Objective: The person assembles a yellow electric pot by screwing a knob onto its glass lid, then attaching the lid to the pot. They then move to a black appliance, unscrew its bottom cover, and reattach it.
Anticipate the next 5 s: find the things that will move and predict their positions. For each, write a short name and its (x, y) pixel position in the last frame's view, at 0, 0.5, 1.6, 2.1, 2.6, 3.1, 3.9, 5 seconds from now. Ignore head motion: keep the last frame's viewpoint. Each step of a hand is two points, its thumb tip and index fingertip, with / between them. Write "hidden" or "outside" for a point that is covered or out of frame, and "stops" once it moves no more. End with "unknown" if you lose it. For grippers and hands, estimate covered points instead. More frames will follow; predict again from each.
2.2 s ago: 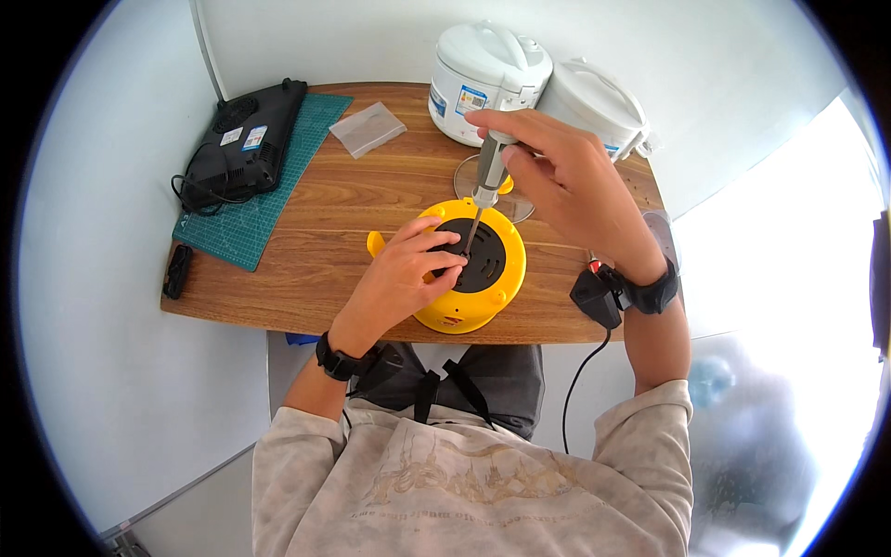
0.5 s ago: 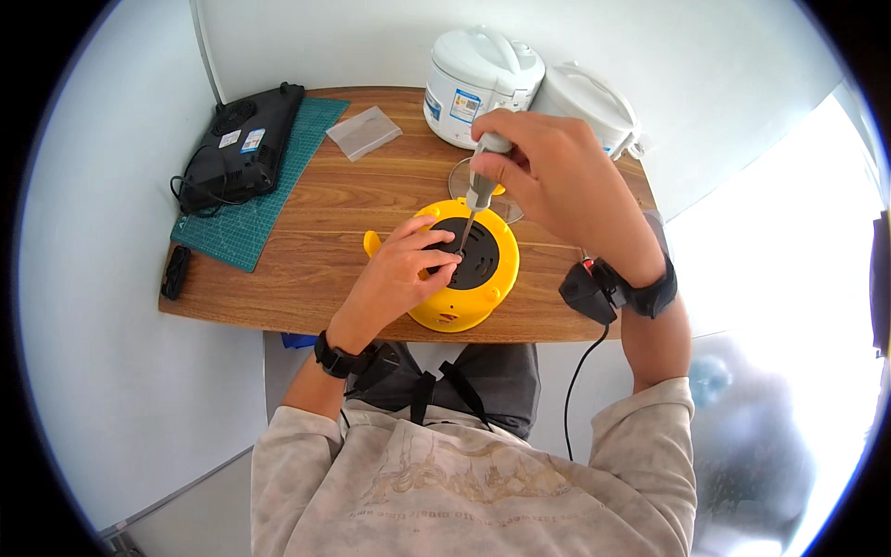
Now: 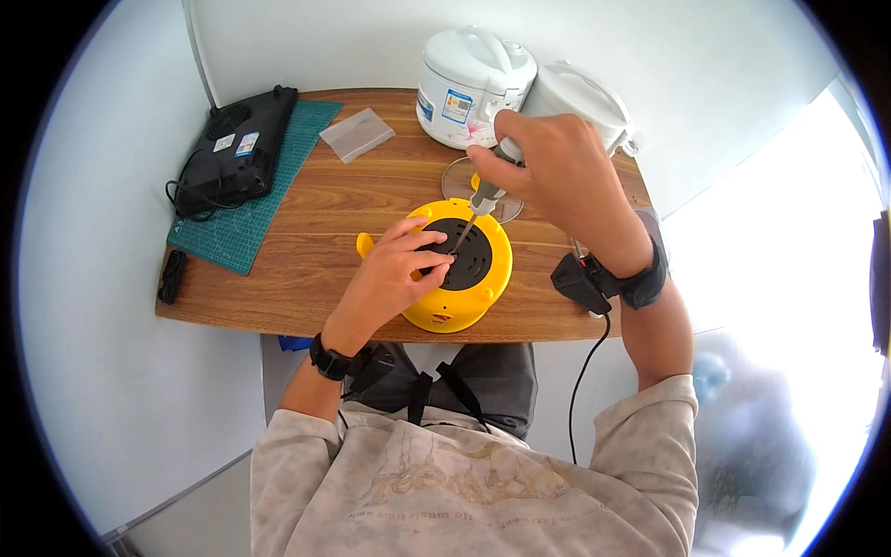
gray-handled screwdriver: (486, 195) (477, 202) (480, 193) (477, 190) (481, 203) (472, 198) (468, 206) (469, 206)
right hand: (473, 156)/(509, 149) (476, 172)/(480, 153) (474, 168)/(487, 152) (479, 172)/(480, 145) (464, 187)/(500, 162) (483, 189)/(480, 155) (485, 201)/(474, 166) (469, 203)/(485, 167)

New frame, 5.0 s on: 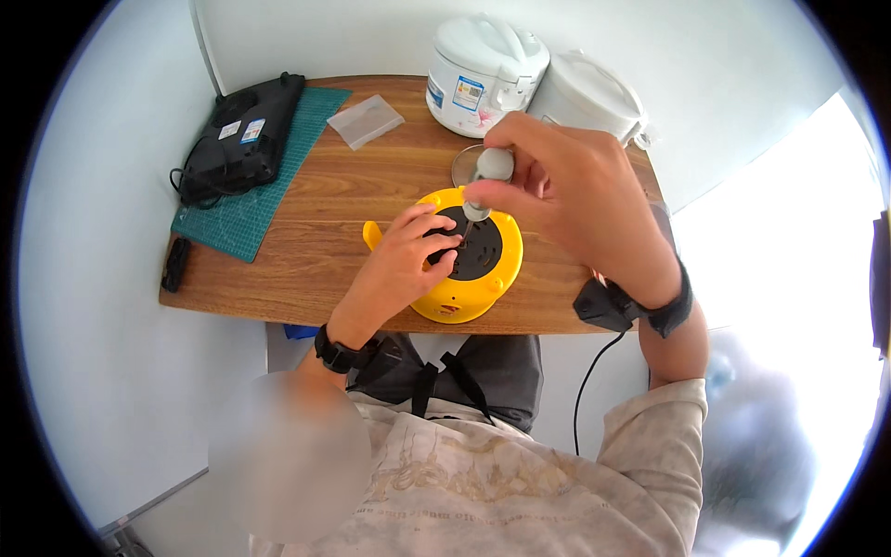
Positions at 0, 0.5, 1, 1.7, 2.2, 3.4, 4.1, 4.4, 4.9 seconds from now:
yellow electric pot: (464, 256) (466, 261) (477, 276) stops
gray-handled screwdriver: (482, 195) (490, 201) (468, 182) (454, 169) hidden hidden hidden hidden hidden
left hand: (449, 259)/(454, 246) (448, 255)/(450, 232) (466, 228)/(458, 218) (454, 229)/(460, 225) (442, 231)/(436, 228) (427, 232)/(426, 220) (423, 234)/(425, 225) (440, 229)/(442, 230) (451, 241)/(452, 224)
right hand: (481, 192)/(499, 155) (459, 166)/(522, 171) (460, 166)/(492, 151) (473, 172)/(498, 143) (448, 190)/(479, 165) (462, 221)/(498, 195) (449, 207)/(499, 187) (492, 198)/(525, 191) (451, 191)/(500, 175)

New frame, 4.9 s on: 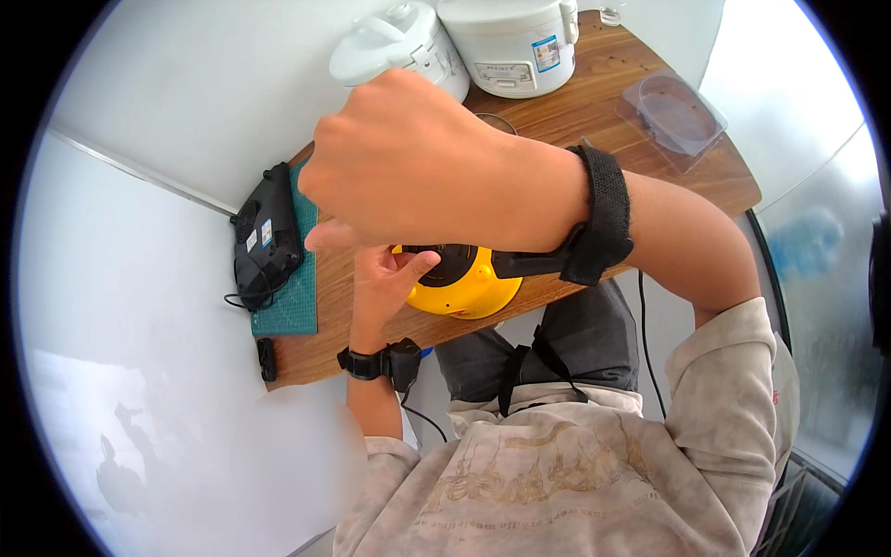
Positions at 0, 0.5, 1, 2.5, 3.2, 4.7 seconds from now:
right hand: (338, 236)/(372, 190) (360, 230)/(389, 190) (331, 233)/(378, 187) (325, 233)/(366, 181) (328, 205)/(352, 167) (347, 216)/(375, 203)

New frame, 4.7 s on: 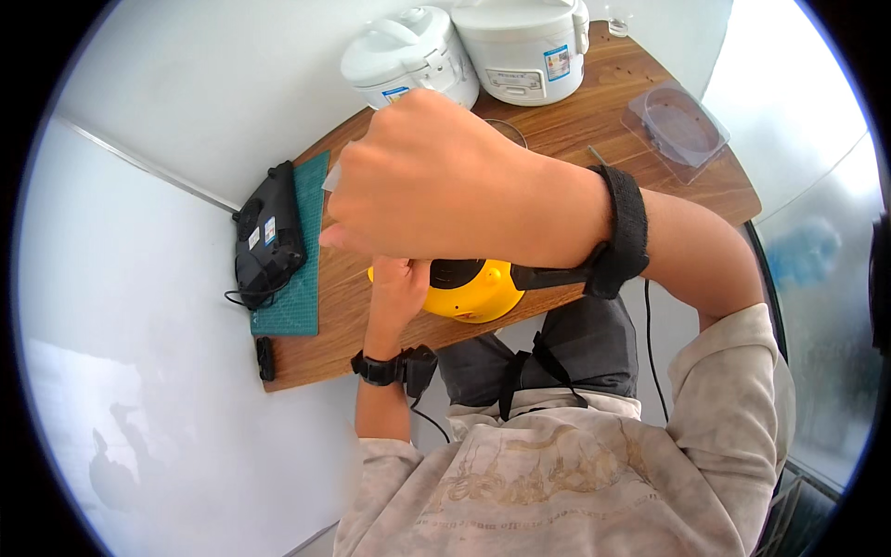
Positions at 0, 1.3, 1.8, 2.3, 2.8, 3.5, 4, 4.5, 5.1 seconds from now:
gray-handled screwdriver: hidden (378, 221) (396, 226) (414, 231) (412, 231) (384, 212) (404, 217) (425, 223) (413, 206)
right hand: (368, 219)/(397, 208) (397, 228)/(394, 191) (364, 234)/(406, 190) (397, 216)/(409, 188) (409, 221)/(420, 198) (392, 238)/(388, 181) (379, 211)/(402, 189) (397, 200)/(416, 169) (403, 220)/(414, 175)

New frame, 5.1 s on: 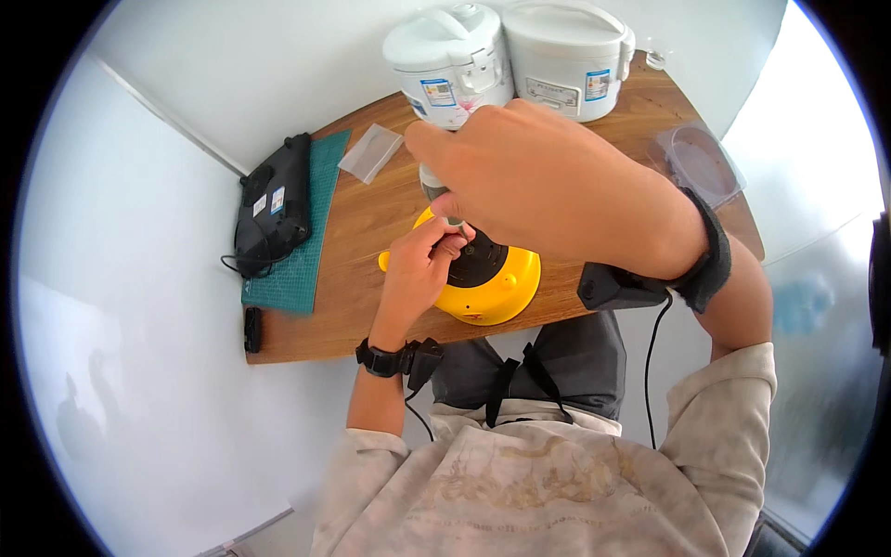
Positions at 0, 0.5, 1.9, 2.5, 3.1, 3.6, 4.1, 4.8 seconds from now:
gray-handled screwdriver: (441, 199) (430, 185) (458, 205) (456, 197) (460, 197) (462, 186) (429, 210) (617, 187)
left hand: (450, 239)/(457, 235) (445, 242)/(458, 235) (471, 252)/(482, 243) (473, 252)/(480, 245) (472, 251)/(477, 243) (479, 249)/(478, 235) (486, 258)/(473, 226) (392, 248)/(385, 228)
right hand: (439, 212)/(457, 169) (426, 193)/(445, 149) (448, 214)/(409, 199) (433, 212)/(413, 182) (430, 211)/(428, 177) (420, 179)/(432, 161) (408, 195)/(426, 183) (628, 210)/(653, 212)

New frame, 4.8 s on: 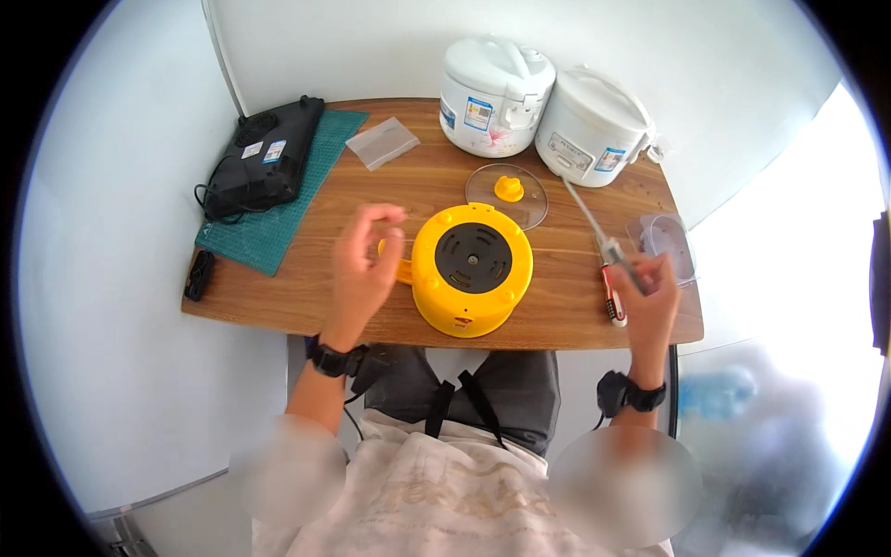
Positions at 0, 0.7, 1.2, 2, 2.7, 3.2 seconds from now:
yellow electric pot: (471, 269) (469, 270) (457, 289) (455, 257) (455, 255) (466, 260)
gray-handled screwdriver: (610, 246) (580, 279) (575, 277) (546, 268) stops
left hand: (399, 235)/(400, 213) (400, 251)/(390, 241) (379, 252)/(369, 244) (361, 288)/(395, 315) (411, 326)/(428, 349) (424, 358)/(437, 351)
right hand: (615, 267)/(635, 274) (581, 298)/(592, 295) (575, 304)/(586, 291) (515, 273)/(515, 243) (508, 234)/(507, 235) (515, 185)/(501, 163)

